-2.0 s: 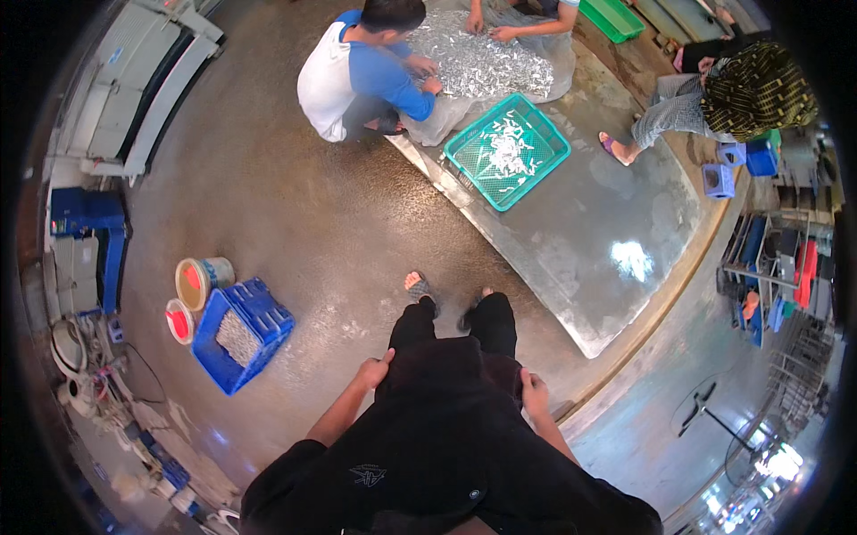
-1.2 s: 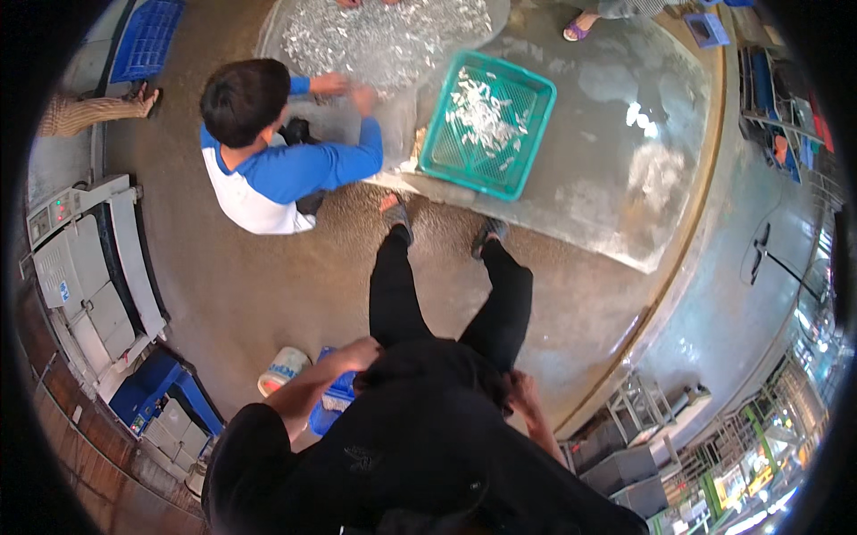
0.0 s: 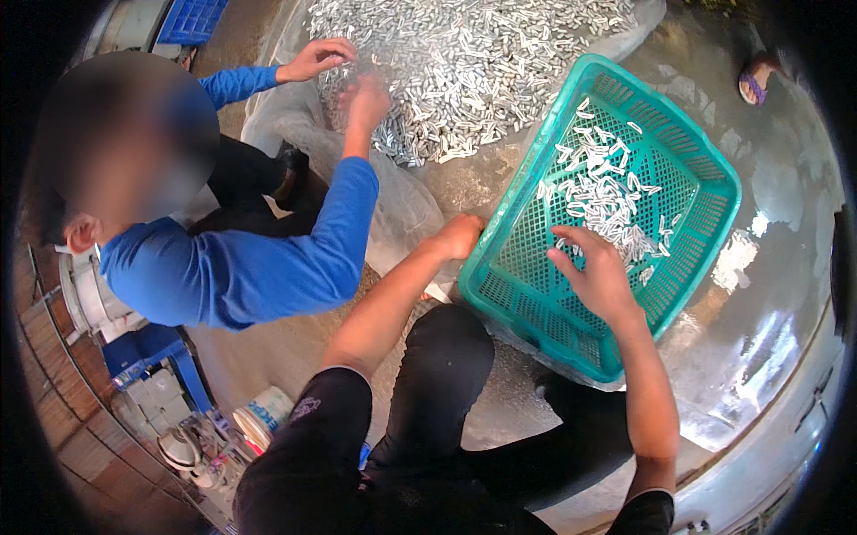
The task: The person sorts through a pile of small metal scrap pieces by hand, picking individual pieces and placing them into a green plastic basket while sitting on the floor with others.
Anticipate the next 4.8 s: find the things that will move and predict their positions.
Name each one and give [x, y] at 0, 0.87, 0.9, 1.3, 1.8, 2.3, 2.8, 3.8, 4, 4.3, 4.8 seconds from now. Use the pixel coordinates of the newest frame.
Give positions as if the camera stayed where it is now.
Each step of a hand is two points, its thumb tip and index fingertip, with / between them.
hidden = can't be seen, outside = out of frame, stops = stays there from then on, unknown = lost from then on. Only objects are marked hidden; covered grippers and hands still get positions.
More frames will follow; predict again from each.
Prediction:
small bunch of silvery pieces: hidden hidden hidden [460, 116] [631, 226] hidden hidden hidden hidden hidden hidden
left hand: [477, 230]/[481, 226] [477, 107]/[471, 101] [470, 107]/[464, 103] [464, 95]/[462, 104] [632, 242]/[633, 250] [582, 168]/[582, 134] [490, 123]/[485, 101] [464, 64]/[482, 50] [453, 56]/[476, 43] [471, 83]/[475, 63] [476, 73]/[477, 66]
right hand: [556, 251]/[561, 229] [582, 256]/[588, 230] [582, 256]/[588, 230] [590, 244]/[598, 220] [651, 229]/[638, 215] [697, 242]/[710, 227] [669, 247]/[688, 223] [645, 274]/[659, 245] [644, 269]/[656, 241] [642, 262]/[655, 234] [639, 264]/[653, 237]

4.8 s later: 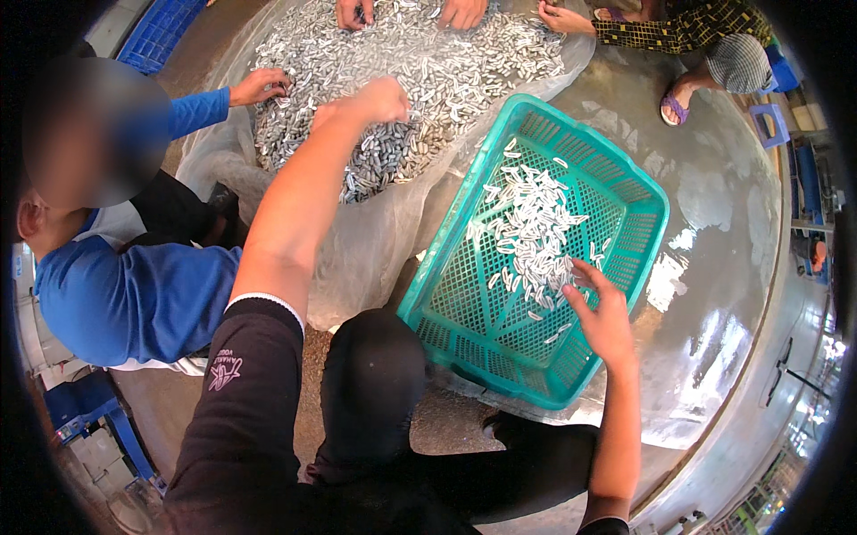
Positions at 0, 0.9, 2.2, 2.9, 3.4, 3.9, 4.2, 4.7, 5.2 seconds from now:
small bunch of silvery pieces: hidden hidden hidden hidden [419, 125] [424, 132] [423, 144] [420, 167] [416, 181]
left hand: [402, 121]/[403, 114] [415, 140]/[407, 130] [429, 139]/[420, 134] [385, 277]/[376, 236] [394, 271]/[382, 230] [393, 248]/[377, 223] [392, 223]/[383, 205] [388, 159]/[406, 158] [404, 169]/[409, 159]
right hand: [569, 288]/[580, 262] [565, 276]/[575, 251] [567, 270]/[574, 248] [396, 134]/[427, 102] [408, 131]/[399, 122] [410, 109]/[397, 103] [425, 112]/[415, 112] [413, 155]/[398, 157] [416, 173]/[407, 162]

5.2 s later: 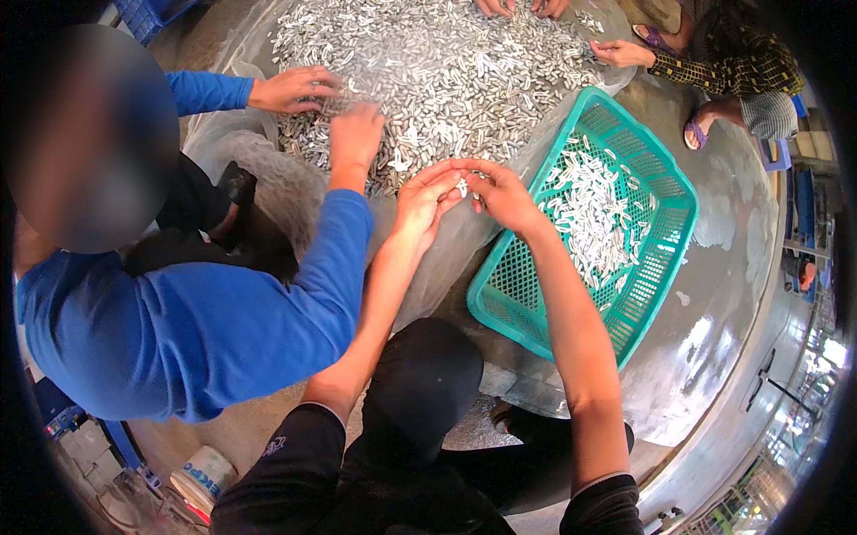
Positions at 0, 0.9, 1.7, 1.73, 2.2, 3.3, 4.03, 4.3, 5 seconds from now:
small bunch of silvery pieces: [463, 187] [434, 166] [448, 159] [450, 160] [590, 206] hidden hidden hidden hidden
left hand: [453, 173]/[455, 162] [454, 164]/[448, 162] [447, 159]/[440, 165] [446, 161]/[440, 169] [572, 201]/[568, 187] [465, 150]/[461, 144] [457, 133]/[453, 126] [442, 118]/[438, 116] [562, 187]/[557, 168]
right hand: [466, 179]/[455, 166] [477, 161]/[482, 162] [483, 168]/[486, 169] [483, 168]/[486, 168] [594, 199]/[583, 191] [606, 282]/[612, 263] [596, 280]/[599, 261] [595, 282]/[598, 263] [631, 277]/[634, 258]

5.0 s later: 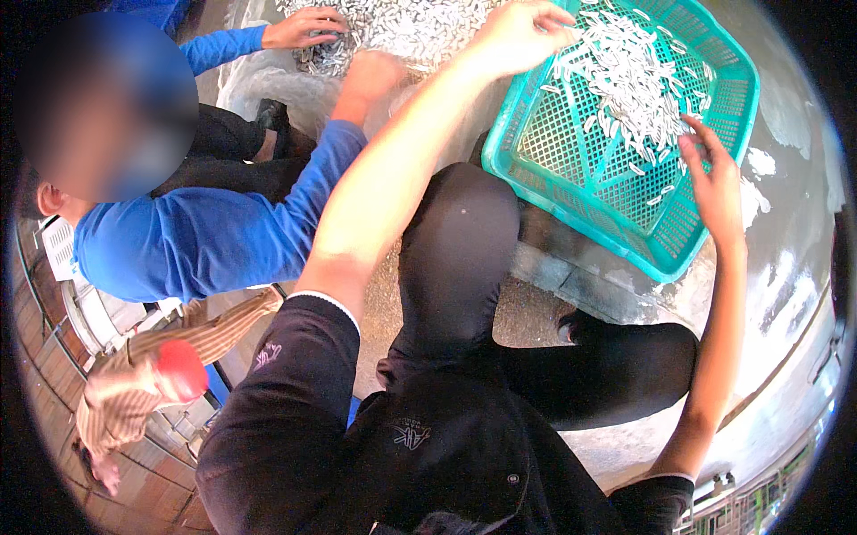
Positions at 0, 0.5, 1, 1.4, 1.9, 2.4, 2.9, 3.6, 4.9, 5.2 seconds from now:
left hand: [572, 38]/[566, 23] [534, 53]/[532, 42] [523, 42]/[526, 39] [518, 39]/[520, 36] [522, 38]/[522, 36] [519, 53]/[518, 46] [522, 51]/[521, 48] [519, 50]/[519, 48] [415, 34]/[396, 34] [421, 32]/[412, 30]
right hand: [683, 143]/[685, 122] [517, 287]/[504, 232] [517, 282]/[494, 230] [514, 284]/[497, 230] [520, 280]/[503, 232] [498, 284]/[484, 223] [493, 282]/[482, 228] [493, 283]/[490, 243] [494, 289]/[489, 244] [502, 288]/[499, 240]

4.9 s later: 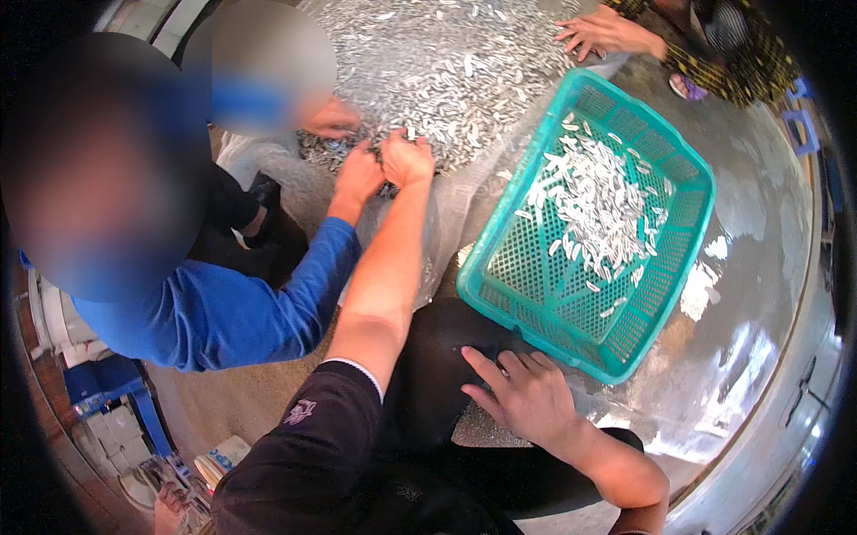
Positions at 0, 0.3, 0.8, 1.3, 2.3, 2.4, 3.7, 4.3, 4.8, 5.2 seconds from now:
small silvery piece: [410, 135] [422, 140] [447, 149] [590, 156] hidden hidden hidden hidden hidden hidden
small bunch of silvery pieces: hidden hidden hidden hidden hidden hidden [453, 110] [438, 105] [458, 125] [435, 144]
left hand: [424, 139]/[407, 135] [431, 139]/[424, 135] [439, 147]/[446, 139] [594, 169]/[589, 157] [574, 192]/[568, 173] [566, 188]/[559, 170] [450, 123]/[459, 116] [424, 129]/[432, 121] [449, 136]/[448, 130] [423, 146]/[428, 137]
right hand: [473, 391]/[473, 352] [481, 390]/[483, 349] [514, 358]/[527, 312] [515, 351]/[530, 306] [518, 336]/[532, 291] [518, 335]/[531, 291] [530, 334]/[527, 306] [525, 330]/[521, 303] [528, 333]/[526, 309] [526, 333]/[526, 313]

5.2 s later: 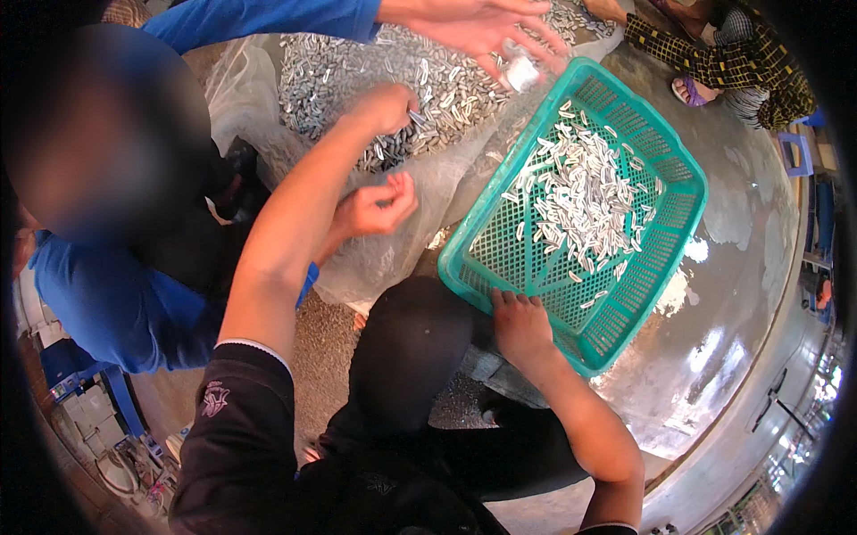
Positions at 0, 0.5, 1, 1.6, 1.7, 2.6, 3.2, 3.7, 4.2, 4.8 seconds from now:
left hand: [403, 117]/[409, 109] [406, 116]/[417, 108] [431, 115]/[431, 113] [446, 121]/[453, 113] [445, 124]/[451, 116] [494, 329]/[499, 310] [659, 522]/[660, 508] [631, 534]/[615, 530] [814, 402]/[810, 397] unknown
right hand: [502, 316]/[502, 296] [500, 314]/[501, 298] [503, 316]/[502, 296] [500, 315]/[500, 288] [499, 317]/[501, 292] [460, 429]/[478, 395] outside outside [761, 449]/[757, 448] [822, 277]/[818, 281]

